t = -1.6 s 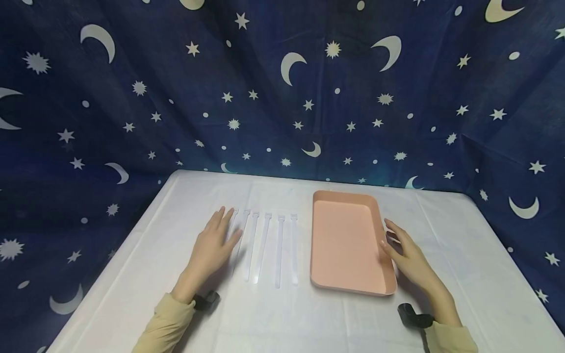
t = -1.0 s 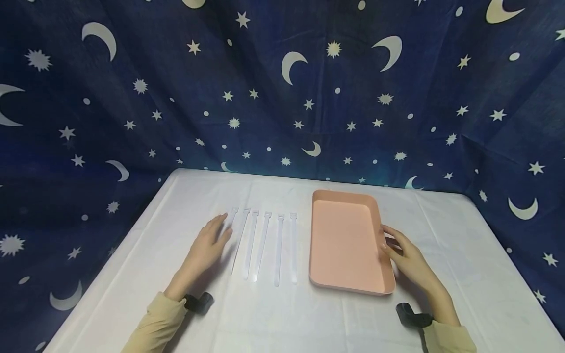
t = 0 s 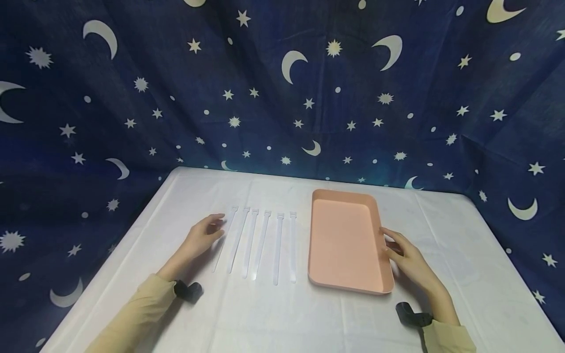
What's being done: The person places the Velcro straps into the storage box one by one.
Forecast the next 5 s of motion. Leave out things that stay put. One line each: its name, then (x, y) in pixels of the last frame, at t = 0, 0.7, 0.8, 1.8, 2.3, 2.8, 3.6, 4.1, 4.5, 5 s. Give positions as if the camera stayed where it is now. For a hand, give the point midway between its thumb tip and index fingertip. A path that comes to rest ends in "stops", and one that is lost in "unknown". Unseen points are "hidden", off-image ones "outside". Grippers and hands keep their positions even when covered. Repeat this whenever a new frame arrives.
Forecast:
white Velcro strap: (224, 240) (225, 238) (224, 238) (222, 238) (220, 234) (221, 234) (226, 236) (238, 235) (253, 236) (271, 238)
left hand: (223, 224) (227, 229) (227, 229) (224, 230) (223, 229) (221, 229) (228, 227) (240, 225) (255, 226) (273, 228)

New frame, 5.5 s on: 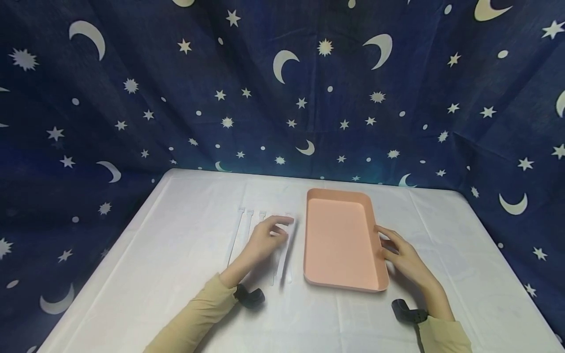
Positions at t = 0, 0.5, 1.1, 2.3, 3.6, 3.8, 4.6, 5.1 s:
white Velcro strap: (287, 240) (308, 241) (333, 239) (361, 240) (367, 244) stops
left hand: (290, 229) (312, 234) (336, 232) (365, 232) (370, 233) (369, 232) (369, 230) (365, 229)

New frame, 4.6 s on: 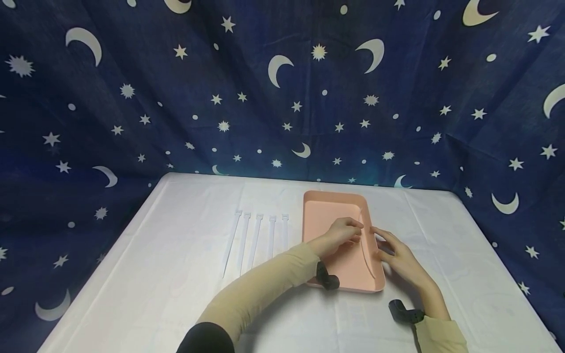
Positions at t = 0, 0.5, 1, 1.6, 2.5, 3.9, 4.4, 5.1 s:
left hand: (365, 231) (361, 230) (350, 230) (327, 228) (282, 233) (231, 236) (231, 237) (231, 241)

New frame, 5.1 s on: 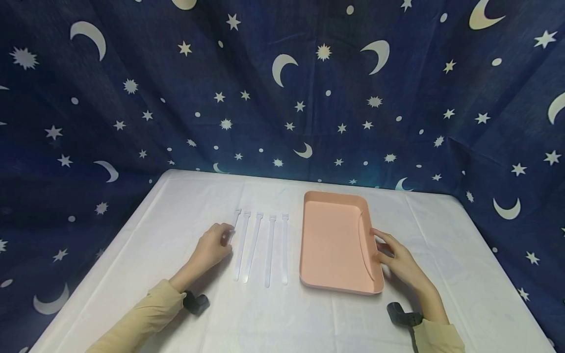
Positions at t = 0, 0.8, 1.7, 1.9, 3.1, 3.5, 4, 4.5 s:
white Velcro strap: (229, 241) (226, 239) (227, 236) (230, 234) (276, 227) (291, 229) (309, 231) (331, 235)
left hand: (231, 239) (228, 239) (226, 236) (229, 235) (275, 229) (291, 229) (310, 232) (332, 237)

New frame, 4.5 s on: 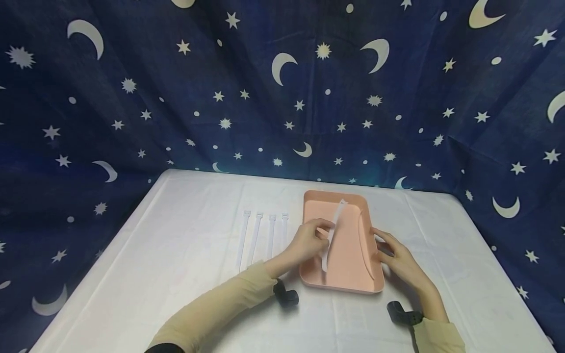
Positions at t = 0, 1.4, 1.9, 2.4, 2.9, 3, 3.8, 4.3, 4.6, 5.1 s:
white Velcro strap: (331, 234) (352, 238) (355, 241) stops
left hand: (332, 236) (356, 235) (356, 238) (357, 239) (357, 238) (356, 238) (352, 235) (345, 236) (337, 234) (315, 233)

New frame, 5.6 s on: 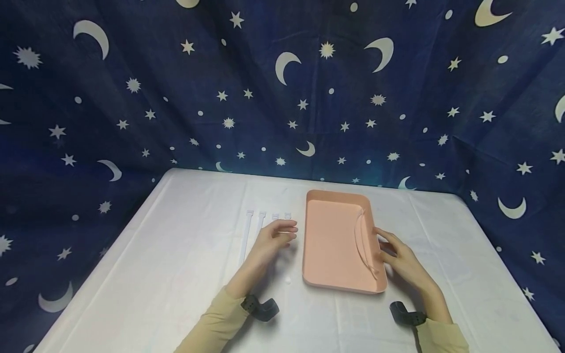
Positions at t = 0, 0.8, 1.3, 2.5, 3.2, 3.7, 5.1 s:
left hand: (296, 231) (264, 225) (250, 221) (249, 231) (246, 230) (244, 230) (257, 228)

